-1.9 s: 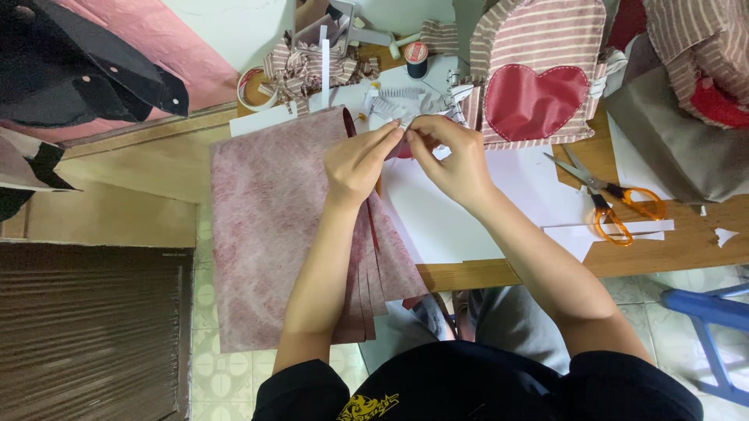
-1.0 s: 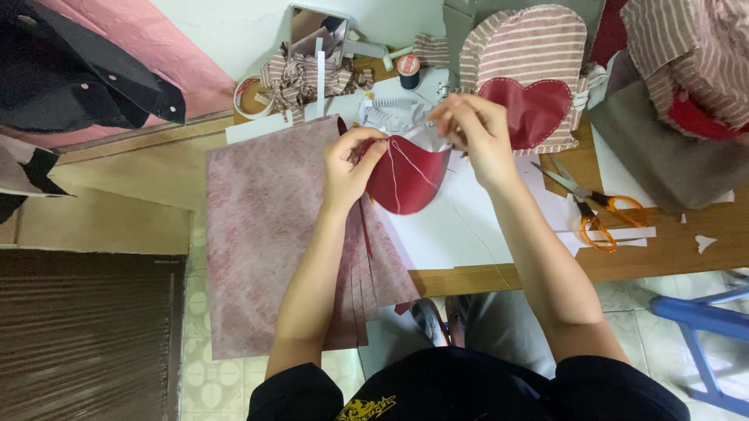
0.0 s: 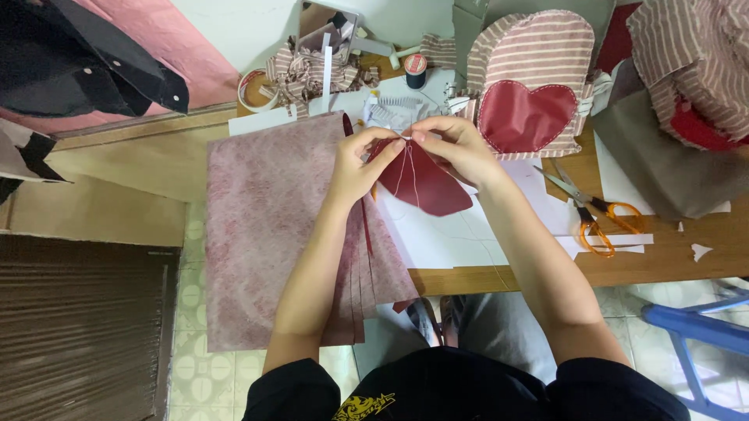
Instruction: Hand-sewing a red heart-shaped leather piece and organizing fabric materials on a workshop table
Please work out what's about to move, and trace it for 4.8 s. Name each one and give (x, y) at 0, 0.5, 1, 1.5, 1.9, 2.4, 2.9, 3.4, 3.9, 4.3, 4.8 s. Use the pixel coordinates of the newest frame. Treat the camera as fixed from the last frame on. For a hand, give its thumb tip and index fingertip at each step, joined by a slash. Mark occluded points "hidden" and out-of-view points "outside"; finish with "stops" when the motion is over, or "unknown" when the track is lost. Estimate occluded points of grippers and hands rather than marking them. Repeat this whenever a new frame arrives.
sewing needle with white thread: (410, 133) (414, 127) (410, 132) (449, 106) (459, 100) (485, 75) (536, 83) (486, 107) (453, 135) (434, 150) (441, 144)
left hand: (404, 142)/(402, 136) (402, 139)/(408, 136) (400, 141)/(404, 140) (397, 142)/(403, 143) (395, 140)/(401, 142) (400, 144)/(402, 146) (392, 143)/(395, 142) (401, 144)/(402, 145) (411, 149)/(413, 150) stops
right hand: (413, 132)/(409, 129) (416, 135)/(416, 133) (414, 135)/(416, 135) (456, 100)/(453, 101) (462, 97)/(458, 99) (478, 87)/(474, 93) (536, 83)/(536, 87) (489, 108)/(482, 109) (451, 140)/(452, 138) (437, 158)/(434, 154) (445, 151)/(443, 148)

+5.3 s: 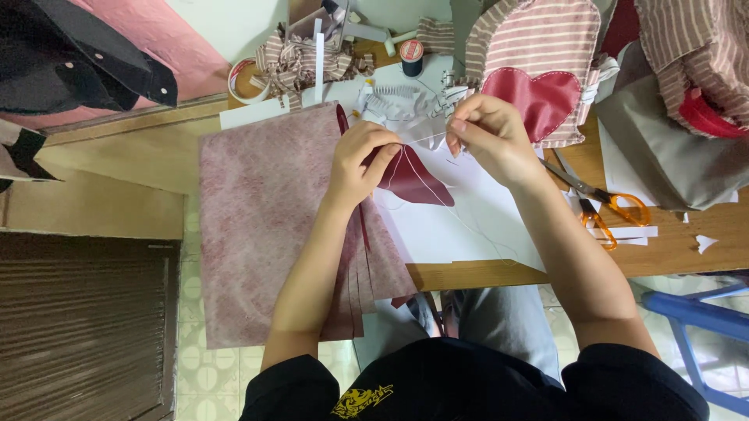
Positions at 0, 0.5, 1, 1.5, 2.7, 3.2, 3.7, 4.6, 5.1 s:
red leather piece with white backing: (408, 178) (406, 178) (409, 180) (414, 183) (430, 170) (445, 173) (441, 169) (429, 157) (430, 167)
sewing needle with white thread: (453, 119) (494, 86) (480, 92) (430, 141) (512, 66) (531, 54) (557, 43) (587, 37) (515, 71)
left hand: (398, 142)/(401, 143) (391, 139)/(395, 140) (396, 143)/(397, 143) (408, 146)/(410, 147) (415, 118)/(419, 119) (435, 132)/(436, 133) (425, 129)/(428, 128) (405, 124)/(407, 122) (411, 129)/(414, 127)
right hand: (455, 124)/(454, 122) (495, 91)/(497, 94) (481, 99)/(478, 99) (435, 147)/(432, 142) (509, 73)/(511, 74) (526, 63)/(528, 67) (548, 54)/(548, 57) (584, 46)/(579, 50) (515, 81)/(514, 80)

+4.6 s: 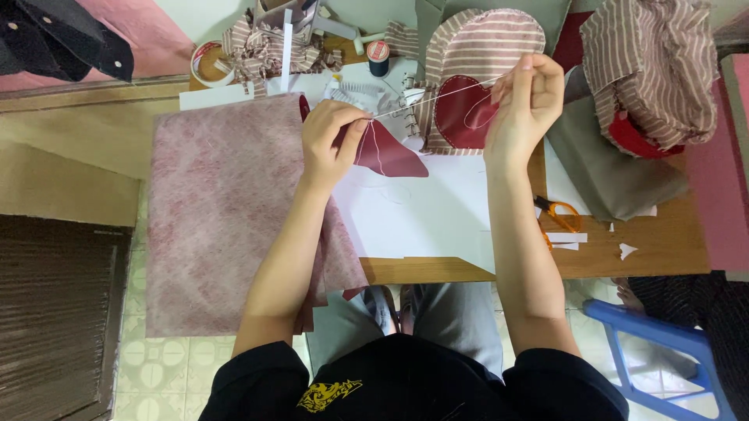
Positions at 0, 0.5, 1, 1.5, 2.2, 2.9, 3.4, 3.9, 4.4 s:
red leather piece with white backing: (384, 152) (384, 162) (387, 167) (384, 161) (377, 148) (370, 150) (365, 146) (355, 143) (376, 153)
sewing needle with white thread: (529, 54) (465, 78) (400, 120) (421, 101) (490, 60) (539, 51) (577, 54) (612, 60) (468, 76)
left hand: (362, 118)/(365, 116) (367, 123)/(371, 122) (380, 126)/(384, 125) (370, 123)/(374, 123) (364, 112)/(368, 97) (351, 107)/(357, 94) (339, 103)/(346, 91) (323, 98)/(329, 86) (361, 118)/(371, 110)
right hand: (526, 62)/(522, 65) (465, 87)/(463, 86) (401, 125)/(401, 121) (421, 104)/(424, 106) (488, 67)/(488, 71) (537, 57)/(536, 64) (578, 64)/(574, 65) (609, 70)/(607, 69) (469, 81)/(467, 84)

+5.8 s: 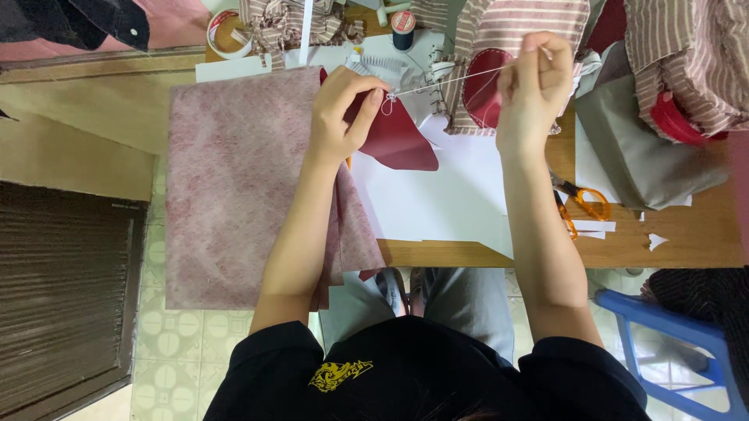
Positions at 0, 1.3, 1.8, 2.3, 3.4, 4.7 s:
sewing needle with white thread: (530, 34) (658, 31) (669, 29) (465, 63) (436, 86) (430, 90)
left hand: (377, 91)/(386, 90) (359, 83)/(364, 85) (358, 83)/(363, 88) (392, 102)/(395, 104) stops
right hand: (526, 42)/(525, 46) (651, 43)/(643, 47) (658, 43)/(649, 47) (481, 65)/(479, 67) (437, 88)/(442, 91) (434, 91)/(438, 93)

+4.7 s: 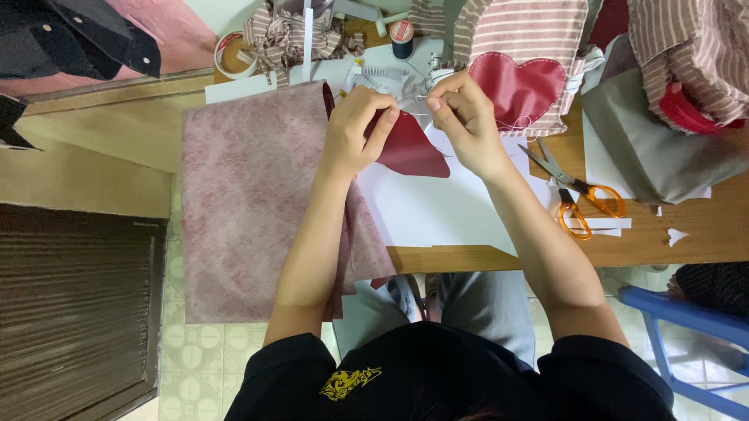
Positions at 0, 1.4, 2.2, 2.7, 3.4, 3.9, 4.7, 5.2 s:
red leather piece with white backing: (405, 147) (410, 130) (380, 86) (397, 96) (389, 95) (387, 94) (395, 86) (395, 88)
sewing needle with white thread: (429, 98) (452, 74) (425, 115) (405, 135) (402, 137) (398, 141) (402, 145) (406, 142)
left hand: (392, 109)/(393, 112) (380, 95)/(395, 80) (370, 104)/(356, 85) (371, 101)/(369, 91) (378, 130)/(379, 113) (377, 156)/(375, 133) (381, 167)/(376, 144) (375, 170)/(377, 145)
right hand: (433, 100)/(438, 101) (457, 79)/(461, 87) (428, 118)/(429, 111) (409, 138)/(406, 135) (410, 133)/(405, 130) (410, 149)/(403, 144) (411, 149)/(406, 151) (419, 146)/(410, 151)

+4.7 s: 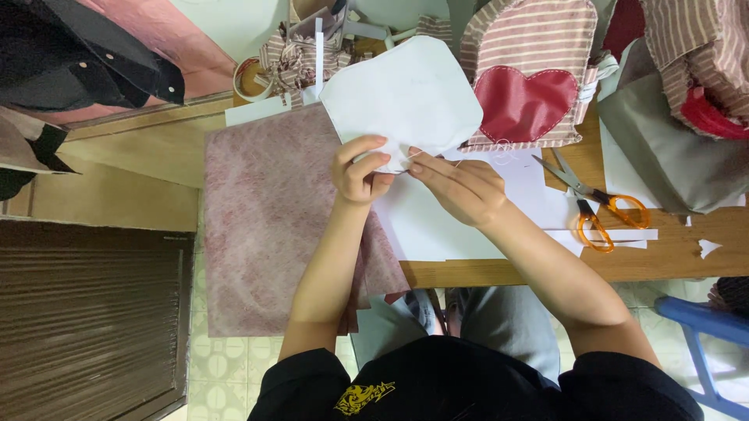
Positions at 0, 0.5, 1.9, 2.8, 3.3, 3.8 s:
red leather piece with white backing: (401, 102) (401, 104) (397, 118) (393, 130) (406, 143) (453, 137)
left hand: (391, 180)/(385, 158) (385, 183)/(386, 159) (392, 168)/(386, 155) (405, 156)/(402, 143) (413, 136)/(402, 128) (386, 130)/(381, 104)
right hand: (418, 163)/(413, 165) (426, 159)/(417, 164) (421, 159)/(412, 162) (426, 155)/(420, 153) (433, 147)/(432, 139) (509, 143)/(511, 134)

